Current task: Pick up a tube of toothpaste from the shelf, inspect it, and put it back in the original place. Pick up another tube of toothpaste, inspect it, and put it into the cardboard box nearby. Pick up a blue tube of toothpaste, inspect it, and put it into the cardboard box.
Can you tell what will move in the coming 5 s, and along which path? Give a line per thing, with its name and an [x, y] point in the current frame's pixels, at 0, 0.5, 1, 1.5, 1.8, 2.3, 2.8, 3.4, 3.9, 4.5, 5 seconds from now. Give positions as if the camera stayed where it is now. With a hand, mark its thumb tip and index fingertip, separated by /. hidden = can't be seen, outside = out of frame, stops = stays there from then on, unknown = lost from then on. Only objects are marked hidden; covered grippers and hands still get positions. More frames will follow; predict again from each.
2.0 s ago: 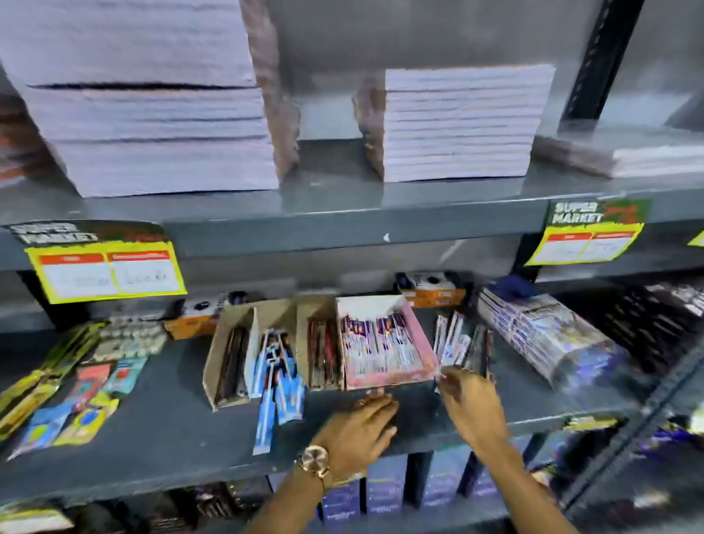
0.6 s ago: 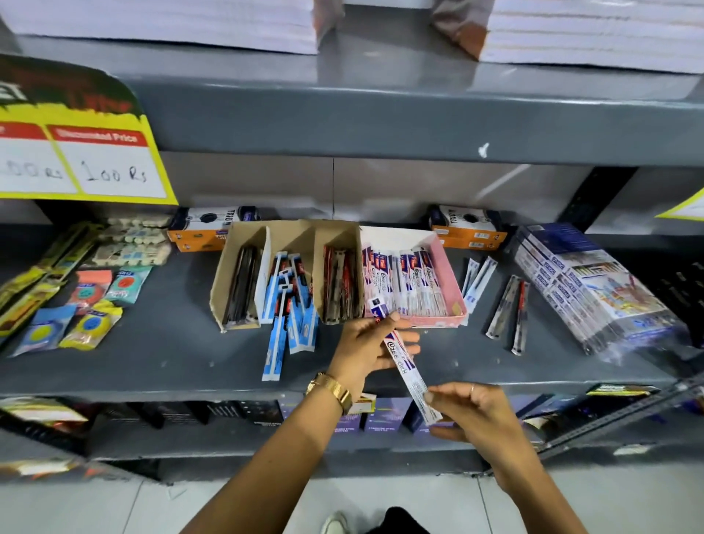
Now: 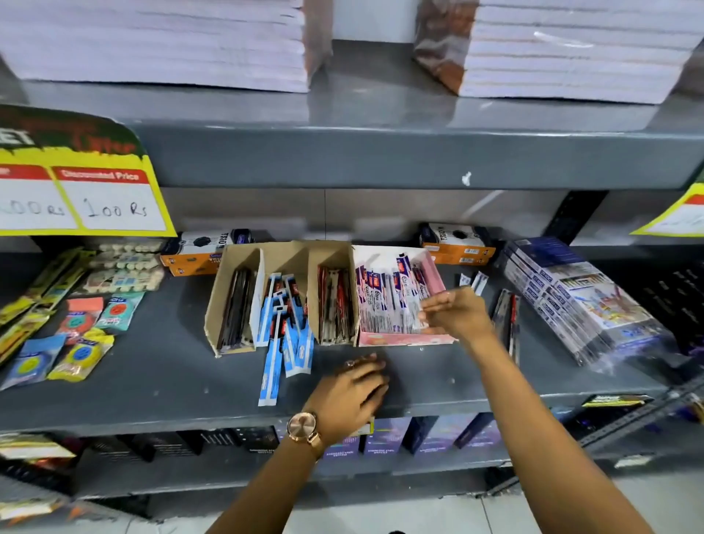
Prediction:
blue toothpaste packet: [479, 286] [479, 286] [479, 286] [474, 304] [488, 295] [400, 386] [366, 351] [267, 296] hidden hidden hidden
blue toothpaste packet: [464, 282] [464, 282] [464, 282] [464, 282] [464, 282] [464, 282] [464, 282] [464, 282] [464, 282] [486, 299] [487, 295]
left hand: [385, 388]/[389, 378] [379, 388]/[386, 375] [381, 384]/[383, 361] [379, 388]/[382, 365] [383, 378]/[384, 358] [367, 334]/[390, 341] [345, 349]/[367, 364] [342, 433]/[337, 437] [363, 422]/[358, 424] [389, 385]/[379, 371] [388, 365]/[391, 348]
right hand: [422, 320]/[422, 312] [408, 311]/[412, 310] [464, 308]/[475, 309] [474, 315]/[490, 307] [485, 317]/[489, 316] [416, 420]/[412, 407] [385, 387]/[384, 367] [274, 329]/[270, 331] [287, 316]/[285, 306] [464, 314]/[484, 312] [466, 323]/[470, 316]

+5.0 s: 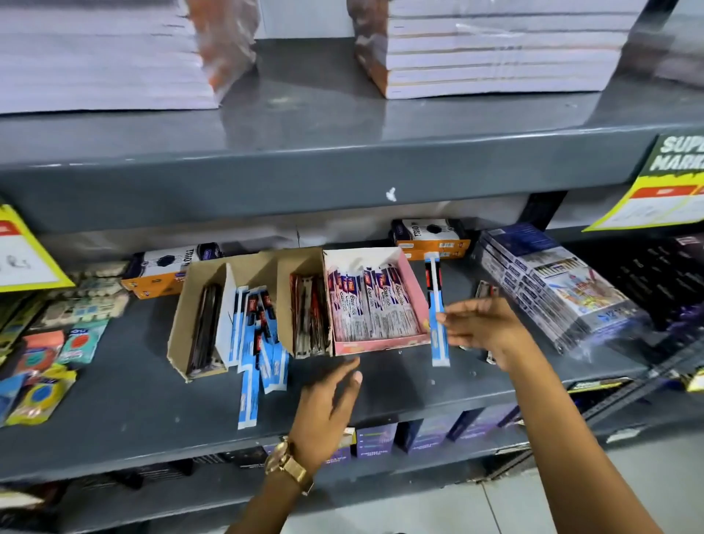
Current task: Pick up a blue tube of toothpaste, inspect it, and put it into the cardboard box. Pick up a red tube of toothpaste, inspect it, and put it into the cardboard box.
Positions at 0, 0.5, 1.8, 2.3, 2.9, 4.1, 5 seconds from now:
blue toothpaste packet: [437, 309] [383, 417] [219, 332] hidden hidden hidden hidden
red toothpaste packet: [482, 293] [482, 293] [482, 293] [482, 293] [471, 308] [304, 328] [289, 313]
left hand: [362, 376]/[365, 356] [356, 348]/[382, 353] [169, 408]/[165, 392] [318, 380]/[317, 351] [390, 396]/[378, 367] [212, 375]/[214, 355] [173, 397]/[144, 373]
right hand: [440, 323]/[442, 317] [390, 429]/[387, 421] [251, 322]/[246, 305] [408, 306]/[405, 310] [473, 328]/[491, 317] [317, 352]/[318, 335] [293, 312]/[289, 301]

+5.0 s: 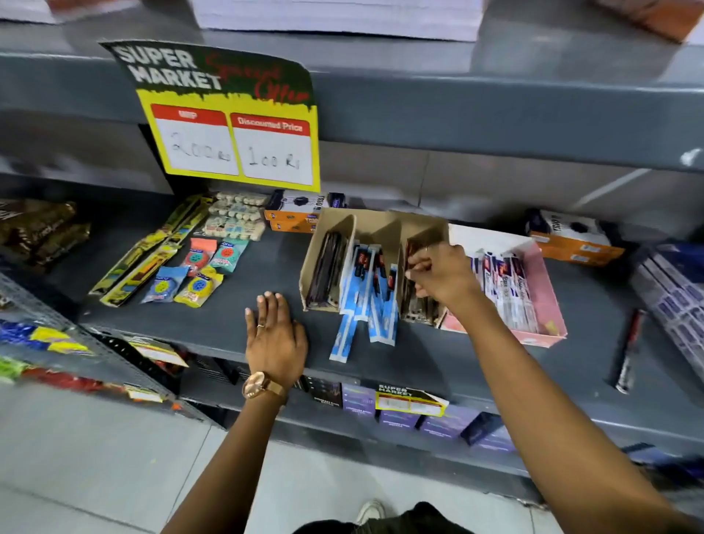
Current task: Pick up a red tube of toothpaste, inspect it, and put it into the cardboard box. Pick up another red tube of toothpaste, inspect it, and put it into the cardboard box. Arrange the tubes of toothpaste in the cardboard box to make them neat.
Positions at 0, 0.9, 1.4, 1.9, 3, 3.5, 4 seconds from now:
red toothpaste packet: [630, 350] [636, 349] [565, 339] [475, 382] [413, 261] hidden hidden
blue toothpaste packet: [347, 328] [347, 328] [347, 328] [347, 328] [347, 328] [353, 319] [357, 288]
bunch of blue toothpaste packets: [382, 305] [382, 305] [382, 305] [382, 305] [382, 305] [381, 303] [376, 280]
left hand: [293, 319]/[274, 292] [498, 393]/[514, 364] [503, 350]/[509, 332] [457, 323]/[483, 330] [326, 340]/[312, 309] [344, 367]/[354, 359] [352, 336]/[361, 317]
right hand: [414, 275]/[410, 263] [618, 365]/[632, 363] [565, 381]/[565, 365] [478, 420]/[474, 407] [413, 283]/[407, 273] [372, 370]/[369, 358] [374, 326]/[365, 308]

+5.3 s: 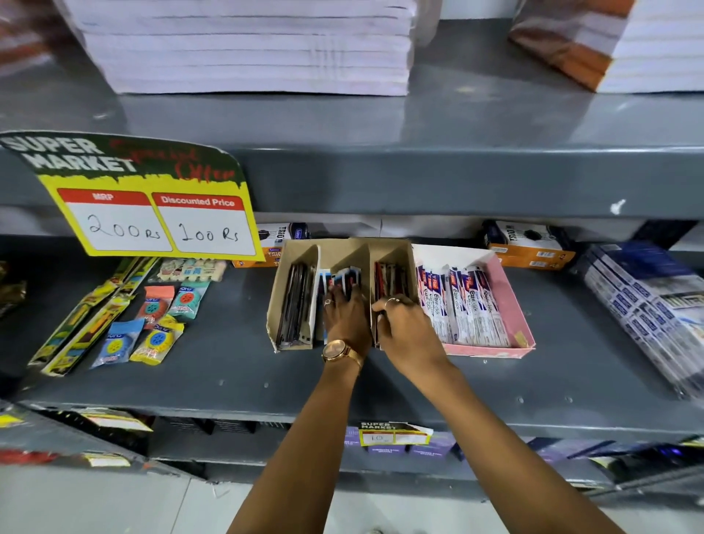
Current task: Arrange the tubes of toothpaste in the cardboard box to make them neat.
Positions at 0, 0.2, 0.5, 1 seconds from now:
bunch of blue toothpaste packets: [345, 287] [345, 286] [348, 285] [346, 306]
left hand: [368, 308]/[352, 276] [366, 305]/[360, 277] [360, 310]/[360, 277] [351, 365]/[348, 347]
right hand: [383, 315]/[372, 305] [387, 318]/[374, 307] [387, 325]/[376, 313] [395, 360]/[378, 334]

